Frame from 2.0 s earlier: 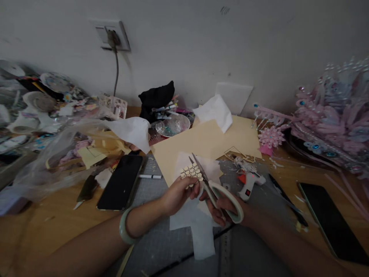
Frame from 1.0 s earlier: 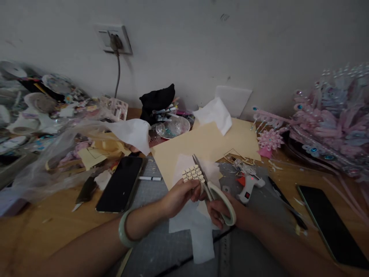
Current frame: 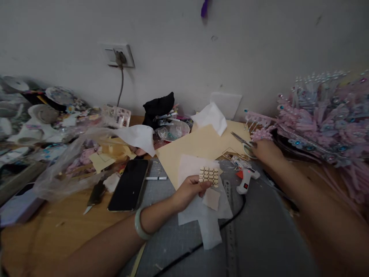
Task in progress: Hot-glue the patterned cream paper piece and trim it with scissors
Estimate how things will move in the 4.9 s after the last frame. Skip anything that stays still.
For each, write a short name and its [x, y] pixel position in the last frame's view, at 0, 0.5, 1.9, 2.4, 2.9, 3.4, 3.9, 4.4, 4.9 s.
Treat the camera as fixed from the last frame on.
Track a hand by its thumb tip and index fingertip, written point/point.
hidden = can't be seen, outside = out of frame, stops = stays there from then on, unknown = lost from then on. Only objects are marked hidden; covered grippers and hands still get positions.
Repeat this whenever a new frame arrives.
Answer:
patterned cream paper piece: [209, 177] [196, 166] [205, 199] [204, 200] [207, 195] [204, 190] [204, 191] [201, 190] [197, 192]
thin white fabric sheet with notched edge: [201, 199] [201, 199] [201, 199] [209, 195] [212, 194] [210, 183] [206, 178] stops
small plain pale square piece: [212, 199] [212, 196] [232, 187] stops
left hand: [211, 182]/[205, 191] [199, 168]/[201, 183] [186, 198]/[181, 197] [189, 194]/[186, 195] [195, 209]/[197, 182] [200, 200]/[202, 171] [192, 184]/[190, 177] [198, 196]/[198, 174] [197, 198]/[200, 175]

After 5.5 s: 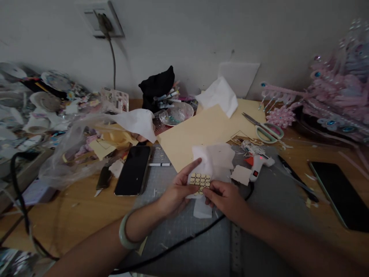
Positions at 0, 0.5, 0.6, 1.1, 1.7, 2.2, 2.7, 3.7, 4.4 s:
patterned cream paper piece: [199, 183] [183, 168] [177, 161] [185, 182] [183, 173] [180, 128] [152, 107] [207, 142] [207, 144]
thin white fabric sheet with notched edge: [210, 169] [199, 166] [199, 166] [205, 182] [216, 177] [204, 133] [173, 108] [224, 140] [225, 142]
left hand: [201, 188]/[200, 160] [186, 170]/[183, 142] [179, 164]/[175, 136] [183, 184]/[192, 159] [186, 179]/[196, 154] [179, 133]/[185, 117] [157, 116]/[157, 96] [211, 147]/[208, 123] [210, 147]/[211, 129]
right hand: [202, 190]/[207, 200] [204, 205]/[206, 202] [212, 197]/[212, 194] [225, 176]/[222, 189] [248, 163]/[249, 171] [210, 180]/[211, 165] [210, 180]/[210, 165] [271, 131]/[277, 130] unknown

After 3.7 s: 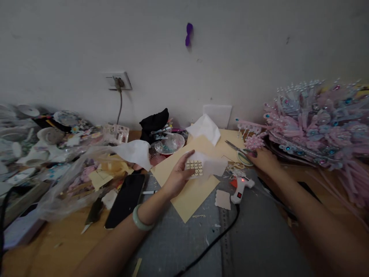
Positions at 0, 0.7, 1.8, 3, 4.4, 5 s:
scissors with pale green and white handles: [241, 152] hidden [211, 186] [209, 187] [208, 191] [204, 200]
patterned cream paper piece: [194, 168] [194, 169] [185, 173] stops
thin white fabric sheet with notched edge: [208, 165] [208, 166] [198, 166] [198, 164] [196, 163] [195, 161]
left hand: [196, 171]/[194, 151] [196, 172]/[196, 156] [187, 174]/[185, 162] [189, 175]/[187, 163] [187, 172]/[189, 166] [187, 172]/[186, 164]

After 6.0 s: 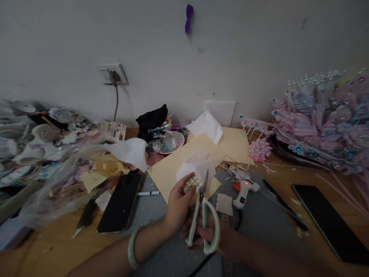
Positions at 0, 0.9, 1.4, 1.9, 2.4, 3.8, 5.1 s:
patterned cream paper piece: [191, 183] [194, 185] [194, 187] [194, 185] [194, 187] [194, 185] [182, 171]
right hand: [200, 234]/[188, 219] [195, 251]/[183, 225] [197, 245]/[186, 230] [196, 248]/[185, 234] [193, 254]/[185, 237] [190, 253]/[186, 232] [214, 210]/[193, 208]

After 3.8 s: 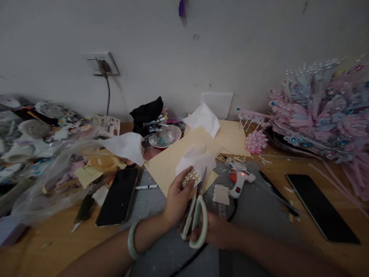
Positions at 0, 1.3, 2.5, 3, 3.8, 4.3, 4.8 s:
scissors with pale green and white handles: [198, 202] [199, 191] [199, 189] [199, 189] stops
patterned cream paper piece: [191, 178] [179, 165] [179, 166] [179, 166] [181, 167] stops
left hand: [193, 180]/[192, 168] [185, 167]/[183, 157] [185, 168]/[181, 157] [184, 168]/[180, 157] [185, 169]/[182, 156] [185, 170]/[182, 157] [187, 172]/[184, 158]
right hand: [188, 242]/[185, 223] [211, 201]/[191, 200] [202, 211]/[198, 205] [199, 213]/[198, 203] [206, 201]/[199, 204] [207, 204]/[199, 204] [205, 207]/[198, 204]

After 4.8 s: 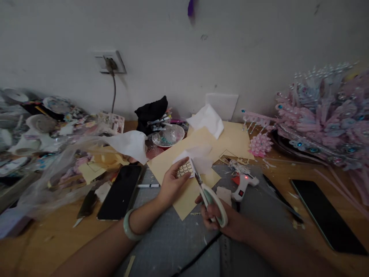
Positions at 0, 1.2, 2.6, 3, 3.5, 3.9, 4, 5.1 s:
scissors with pale green and white handles: [205, 190] [206, 189] [204, 190] [206, 189] [207, 190] [205, 193] [205, 193] [202, 197]
patterned cream paper piece: [185, 169] [187, 171] [187, 172] [185, 170] [174, 181] [175, 184] [175, 184] [173, 191]
thin white fabric sheet with notched edge: [198, 159] [200, 161] [199, 161] [199, 161] [196, 164] [199, 168] [199, 168] [200, 178]
left hand: [190, 173]/[188, 159] [192, 175]/[189, 159] [193, 176]/[190, 159] [191, 176]/[188, 157] [180, 188]/[179, 163] [177, 186]/[180, 167] [177, 185]/[180, 166] [176, 193]/[182, 169]
right hand: [208, 209]/[200, 206] [210, 202]/[200, 205] [200, 210]/[197, 205] [210, 195]/[200, 202] [219, 191]/[203, 209] [219, 194]/[203, 211] [218, 195]/[203, 213] [215, 203]/[202, 217]

